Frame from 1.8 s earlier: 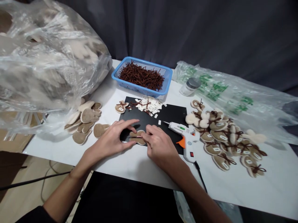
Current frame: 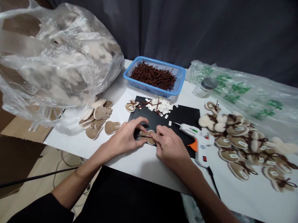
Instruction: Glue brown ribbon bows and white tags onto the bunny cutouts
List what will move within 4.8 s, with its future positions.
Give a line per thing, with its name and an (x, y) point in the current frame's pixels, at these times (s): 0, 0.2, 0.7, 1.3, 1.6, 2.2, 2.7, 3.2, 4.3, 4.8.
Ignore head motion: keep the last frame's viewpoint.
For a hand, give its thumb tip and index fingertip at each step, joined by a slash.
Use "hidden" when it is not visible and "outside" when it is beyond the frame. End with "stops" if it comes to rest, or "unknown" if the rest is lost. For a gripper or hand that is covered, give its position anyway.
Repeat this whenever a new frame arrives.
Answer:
brown plush bunny cutout: (149, 138) (148, 137) (148, 137) (148, 137) (149, 137) (149, 137) (150, 137) (151, 136) (146, 137) (154, 139)
pink thread snips: (149, 136) (149, 136) (150, 136) (150, 136) (149, 136) (150, 136) (150, 134) (150, 134) (162, 133) (159, 128)
left hand: (145, 141)/(150, 125) (145, 140)/(151, 124) (150, 140)/(148, 124) (146, 139)/(150, 124) (144, 138)/(153, 126) (145, 139)/(151, 125) (145, 137)/(154, 126) (144, 137)/(150, 125) (141, 139)/(140, 131) (147, 140)/(146, 132)
right hand: (159, 138)/(149, 138) (159, 138)/(149, 138) (159, 138)/(150, 138) (159, 138)/(150, 139) (160, 139)/(150, 139) (160, 139)/(150, 139) (160, 139)/(151, 140) (160, 137)/(150, 139) (164, 134)/(159, 127) (151, 138)/(151, 137)

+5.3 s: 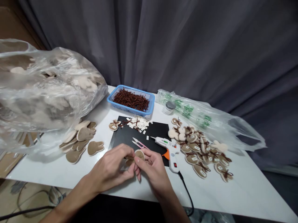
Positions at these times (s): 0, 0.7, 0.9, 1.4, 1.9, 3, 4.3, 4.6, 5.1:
brown plush bunny cutout: (137, 157) (137, 154) (137, 137) (128, 124) (126, 123) (134, 128) (157, 155) (157, 158) (160, 166)
left hand: (133, 162)/(134, 160) (129, 156)/(133, 153) (131, 138)/(129, 134) (124, 127)/(115, 125) (125, 127)/(113, 127) (131, 131)/(119, 131) (152, 157)/(144, 148) (152, 160)/(145, 151) (155, 165)/(146, 157)
right hand: (132, 156)/(134, 162) (140, 141)/(140, 146) (162, 112)/(165, 112) (154, 114)/(157, 110) (162, 128)/(168, 134) (165, 126)/(162, 128) (162, 191)/(145, 187) (167, 186)/(151, 187) (172, 157)/(161, 160)

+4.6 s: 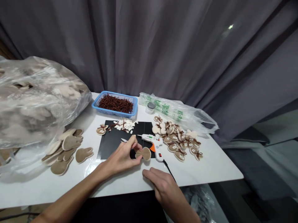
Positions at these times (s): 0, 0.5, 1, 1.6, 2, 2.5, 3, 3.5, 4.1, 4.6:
brown plush bunny cutout: (144, 154) (147, 159) (144, 149) (149, 153) (146, 145) (146, 145) (145, 144) (145, 145) (149, 141) (150, 137)
left hand: (140, 157)/(133, 149) (143, 160)/(134, 154) (140, 150)/(126, 143) (145, 153)/(136, 145) (144, 146)/(130, 137) (144, 147)/(137, 140) (143, 147)/(136, 140) (143, 147)/(135, 140) (146, 144)/(143, 137) (146, 140)/(145, 135)
right hand: (155, 177)/(142, 181) (156, 151)/(148, 155) (149, 155)/(148, 163) (160, 150)/(153, 155) (151, 144)/(150, 151) (151, 151)/(147, 158) (150, 151)/(150, 151) (149, 148)/(146, 152) (153, 148)/(151, 154) (153, 145)/(152, 150)

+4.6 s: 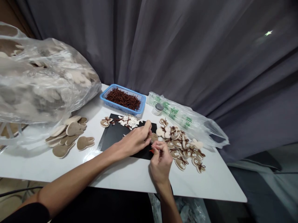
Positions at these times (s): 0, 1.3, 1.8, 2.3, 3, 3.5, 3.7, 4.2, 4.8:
brown plush bunny cutout: (153, 138) (147, 134) (144, 139) (147, 144) (149, 139) (148, 131) (148, 132) (148, 137) (148, 145)
left hand: (149, 140)/(149, 134) (149, 136)/(136, 128) (147, 140)/(136, 131) (146, 143)/(138, 134) (151, 139)/(138, 131) (148, 132)/(134, 129) (148, 132)/(135, 129) (147, 137)/(137, 134) (142, 142)/(140, 141)
right hand: (155, 146)/(153, 151) (150, 141)/(146, 143) (144, 140)/(140, 142) (145, 136)/(146, 141) (147, 134)/(147, 139) (148, 132)/(147, 134) (148, 132)/(147, 135) (161, 135)/(155, 133) (148, 141)/(148, 138)

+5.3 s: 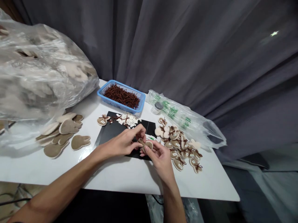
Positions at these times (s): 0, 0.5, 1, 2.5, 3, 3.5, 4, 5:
brown plush bunny cutout: (146, 144) (146, 141) (138, 137) (115, 133) (117, 135) stops
left hand: (143, 144)/(142, 140) (145, 138)/(141, 130) (143, 137)/(134, 142) (119, 130)/(113, 134) (121, 132)/(115, 136) (122, 132)/(117, 135) (122, 134)/(118, 138) (122, 132)/(116, 140)
right hand: (143, 145)/(142, 144) (146, 140)/(144, 140) (139, 139)/(136, 141) unknown

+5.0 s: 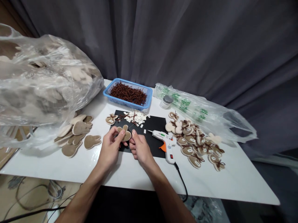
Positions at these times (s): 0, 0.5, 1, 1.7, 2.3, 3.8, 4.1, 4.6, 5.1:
brown plush bunny cutout: (124, 134) (124, 134) (125, 135) (123, 135) (119, 138) (133, 144) (132, 142) (134, 146) (135, 145)
left hand: (128, 129)/(124, 137) (128, 129)/(124, 137) (128, 129)/(123, 139) (127, 129)/(122, 138) (119, 135)/(122, 140) (135, 145)/(132, 150) (136, 141)/(132, 151) (139, 142)/(136, 154) (137, 142)/(138, 150)
right hand: (130, 127)/(133, 143) (130, 127)/(133, 143) (131, 127)/(133, 144) (133, 127)/(133, 143) (134, 134)/(131, 132) (138, 143)/(138, 148) (139, 146)/(134, 149) (139, 149)/(137, 151) (139, 150)/(135, 149)

